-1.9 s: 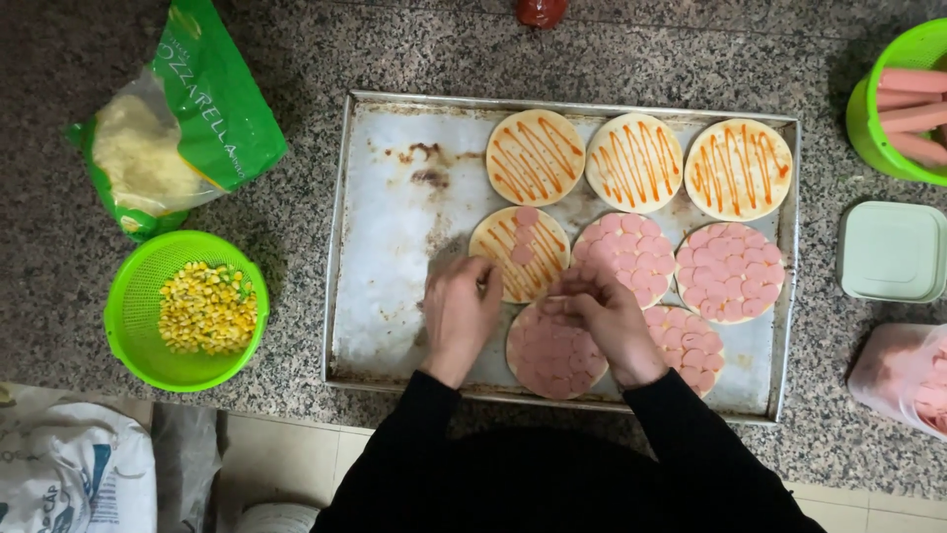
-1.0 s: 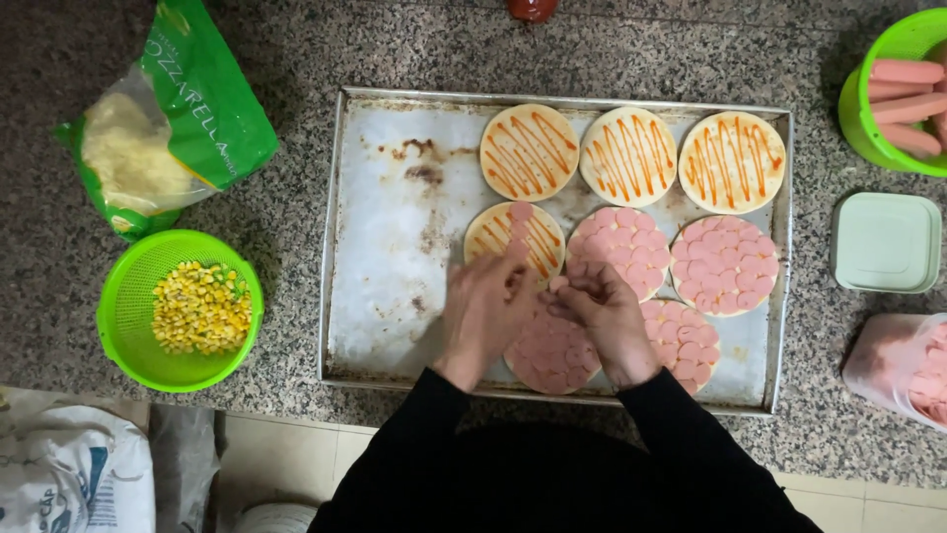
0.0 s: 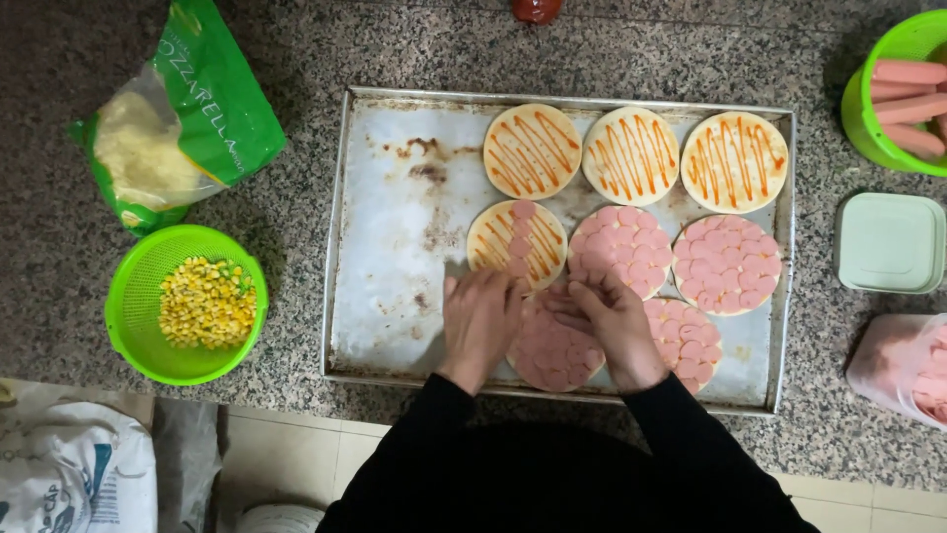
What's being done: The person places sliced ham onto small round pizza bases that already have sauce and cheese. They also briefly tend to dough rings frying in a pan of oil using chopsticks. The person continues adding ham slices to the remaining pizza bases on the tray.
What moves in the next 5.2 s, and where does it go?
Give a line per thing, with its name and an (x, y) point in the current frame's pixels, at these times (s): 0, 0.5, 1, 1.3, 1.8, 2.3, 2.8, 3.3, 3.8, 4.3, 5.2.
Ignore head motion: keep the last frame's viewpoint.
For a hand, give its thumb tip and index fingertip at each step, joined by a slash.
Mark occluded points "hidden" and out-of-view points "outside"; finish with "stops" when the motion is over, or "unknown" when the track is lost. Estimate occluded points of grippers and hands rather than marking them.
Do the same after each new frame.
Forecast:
left hand: (525, 289)/(514, 293) (518, 282)/(503, 293) (632, 371)/(647, 364) (723, 421)/(740, 396) (848, 433)/(863, 427) (875, 452)/(878, 441) (859, 444)/(858, 432) (871, 448)/(868, 437) (883, 459)/(879, 449) (869, 453)/(866, 442) (857, 393)/(851, 392)
right hand: (569, 286)/(566, 280) (572, 283)/(567, 278) (658, 251)/(628, 262) (735, 311)/(714, 308) outside outside outside outside (923, 381)/(924, 351) outside outside

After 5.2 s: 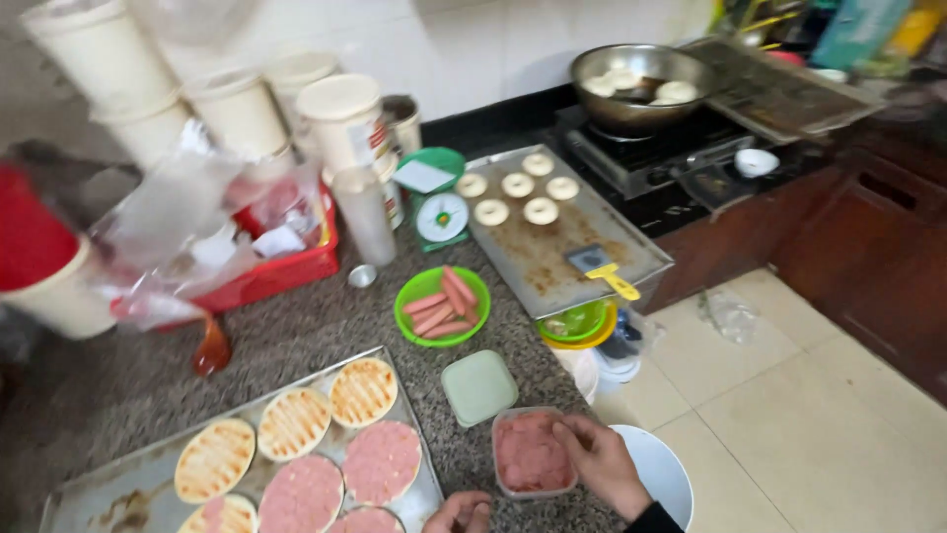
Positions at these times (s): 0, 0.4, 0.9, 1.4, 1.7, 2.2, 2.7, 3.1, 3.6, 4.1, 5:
wooden chopstick: hidden hidden hidden hidden hidden (757, 135) (757, 135) (797, 95) (717, 79) (638, 62) (618, 76)
wooden chopstick: hidden hidden hidden hidden hidden (762, 134) (762, 134) (775, 111) (745, 44) (714, 38) (669, 45)
dough ring: (621, 78) (621, 78) (621, 78) (621, 78) (621, 78) (621, 78) (621, 78) (621, 78) (621, 78) (621, 78) (649, 44)
left hand: (483, 499)/(491, 500) (631, 527)/outside outside outside outside (888, 170)/(888, 177) (811, 134)/(821, 111) (866, 69)/(860, 55) (816, 11)/(809, 5) (696, 14)/(684, 17) (664, 34)/(658, 32)
right hand: (557, 428)/(550, 426) (638, 486)/(618, 474) outside/(939, 475) outside outside (939, 190)/(920, 190) (880, 89)/(859, 97) (849, 82)/(836, 68) (804, 13)/(809, 6) outside (709, 4)/(698, 10)

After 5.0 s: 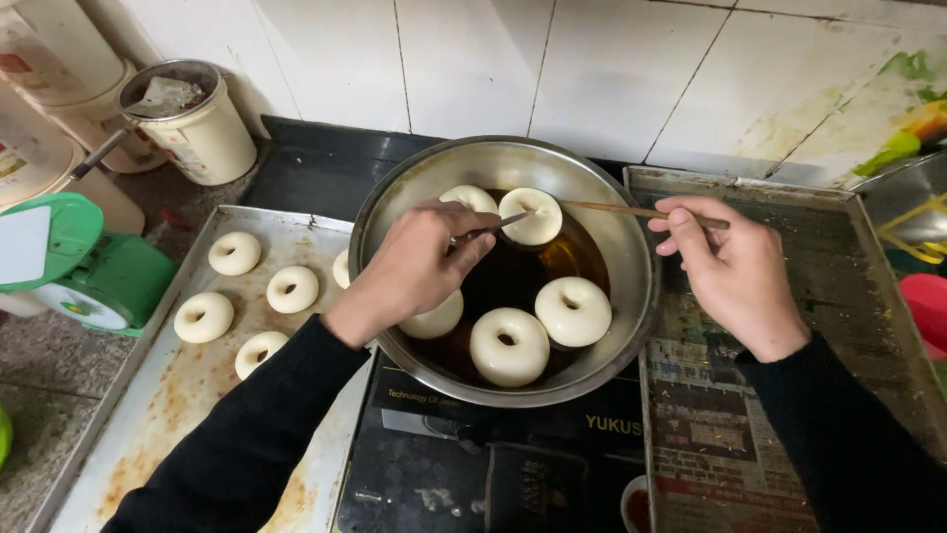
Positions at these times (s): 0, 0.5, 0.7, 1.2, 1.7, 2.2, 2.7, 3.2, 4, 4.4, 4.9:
wooden chopstick: (481, 231) (447, 238) (443, 228) (454, 243) (452, 245) (459, 227) (454, 250) (440, 231) (471, 277) (486, 301) (721, 459)
wooden chopstick: (645, 213) (627, 218) (625, 220) (610, 224) (601, 233) (608, 231) (592, 235) (606, 230) (625, 291) (711, 347) (843, 432)
dough ring: (530, 216) (528, 231) (528, 231) (524, 237) (518, 241) (531, 235) (524, 239) (543, 230) stops
left hand: (490, 240)/(502, 222) (441, 240)/(448, 236) (437, 235)/(442, 222) (444, 248)/(452, 237) (433, 244)/(442, 238) (430, 228)/(443, 225) (424, 245)/(436, 239) (414, 241)/(427, 229) (487, 338)/(489, 324) (537, 380)/(539, 352) outside
right hand: (674, 217)/(658, 208) (653, 229)/(638, 216) (649, 235)/(631, 221) (634, 245)/(619, 227) (617, 242)/(604, 233) (622, 226)/(610, 228) (609, 242)/(595, 232) (629, 247)/(613, 231) (639, 305)/(612, 288) (750, 327)/(733, 292) outside/(896, 512)

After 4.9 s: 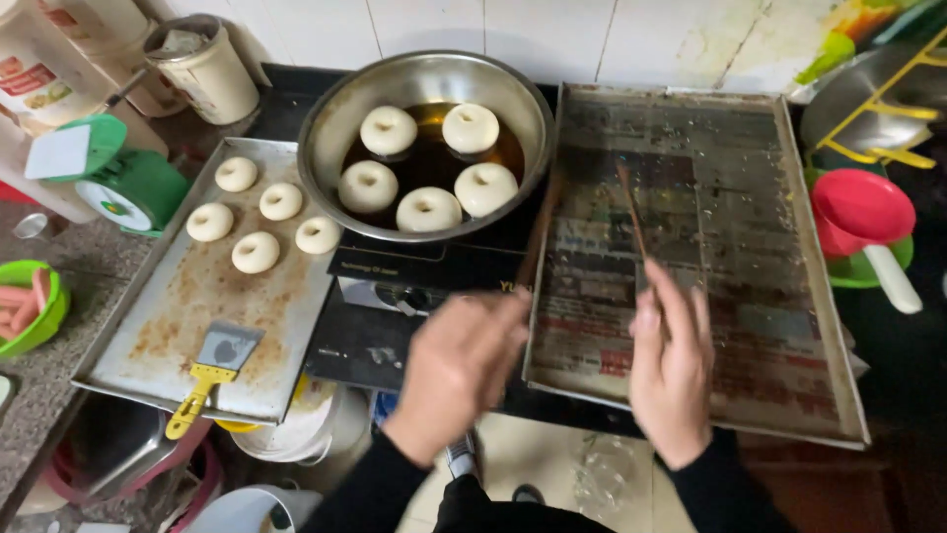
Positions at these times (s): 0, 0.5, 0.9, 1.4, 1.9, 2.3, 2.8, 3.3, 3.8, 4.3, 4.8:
wooden chopstick: (536, 244) (586, 338) (598, 357) (598, 357) hidden hidden hidden hidden hidden hidden hidden
wooden chopstick: (636, 225) (611, 339) (608, 357) (608, 357) hidden hidden hidden hidden hidden hidden hidden
left hand: (522, 330)/(520, 296) (574, 423)/(594, 393) (554, 466)/(557, 421) outside outside outside outside outside outside outside outside
right hand: (651, 312)/(653, 268) (604, 436)/(612, 390) (577, 473)/(634, 409) outside/(320, 521) outside outside outside outside outside outside outside

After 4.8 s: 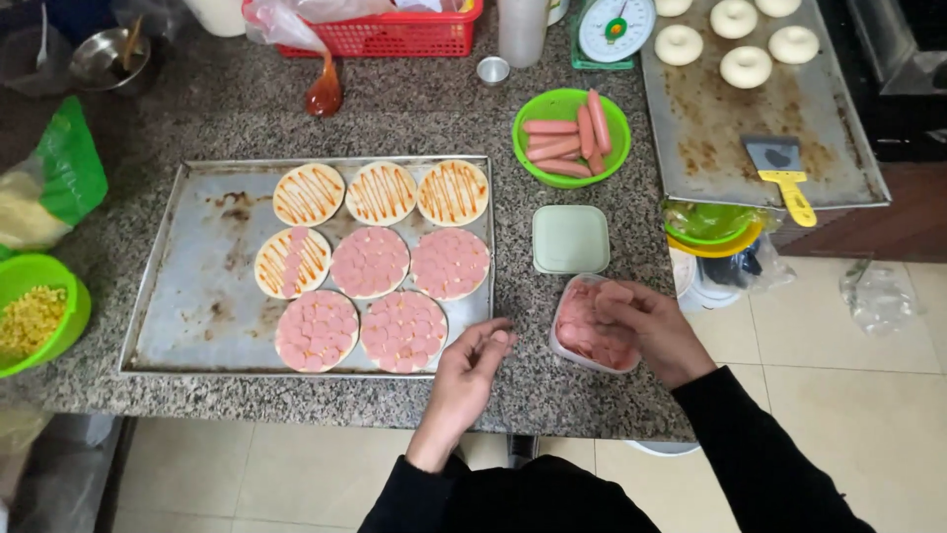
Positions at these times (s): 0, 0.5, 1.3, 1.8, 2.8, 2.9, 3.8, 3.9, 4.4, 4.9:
handful of ham slices: (604, 308) (452, 317) (296, 275) (302, 262) (311, 258) (310, 259) (310, 257) (311, 256) (306, 256) (290, 266)
ham slice: hidden hidden (259, 259) (246, 242) (279, 231) stops
left hand: (504, 338)/(510, 320) (428, 317)/(421, 299) (255, 263)/(258, 260) (250, 240)/(256, 243) (278, 233)/(268, 239) (276, 227)/(265, 237) (280, 228)/(267, 236) (279, 229)/(267, 237) (280, 247)/(281, 242) (265, 258)/(265, 259)
right hand: (601, 307)/(595, 290) (448, 294)/(444, 300) (278, 279)/(282, 270) (291, 265)/(293, 262) (308, 251)/(309, 252) (308, 251)/(309, 252) (311, 249)/(310, 252) (311, 251)/(311, 252) (304, 249)/(303, 246) (283, 260)/(287, 260)

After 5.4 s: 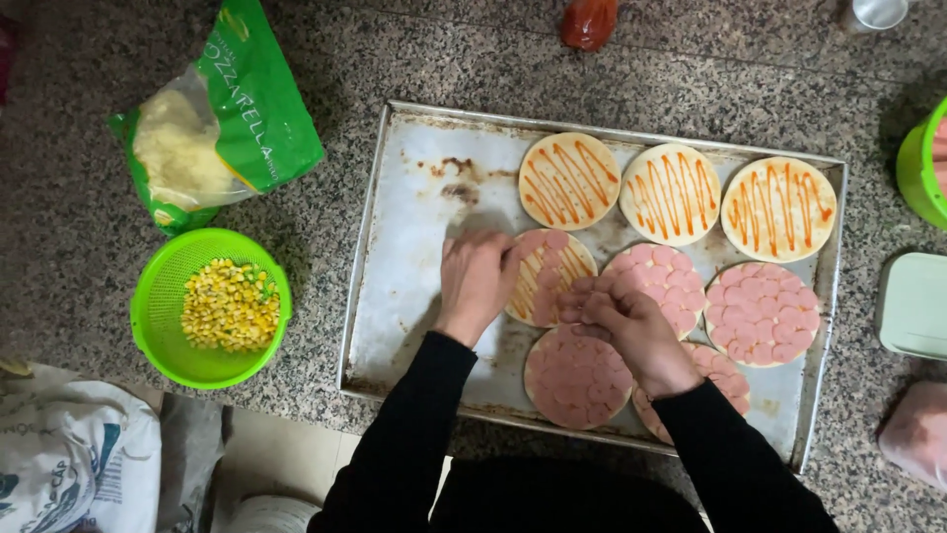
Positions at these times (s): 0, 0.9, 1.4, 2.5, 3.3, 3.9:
handful of ham slices: (583, 301) (589, 299) (582, 305) (583, 308) (588, 325) (587, 319)
left hand: (517, 254)/(513, 255) (574, 308)/(575, 291) (485, 264)/(480, 269) (542, 288)/(535, 286) (574, 325)/(572, 324) (519, 308)/(517, 311)
right hand: (585, 305)/(572, 284) (588, 300)/(577, 267) (591, 299)/(578, 292) (588, 293)/(577, 295) (587, 298)/(577, 306) (588, 297)/(582, 311)

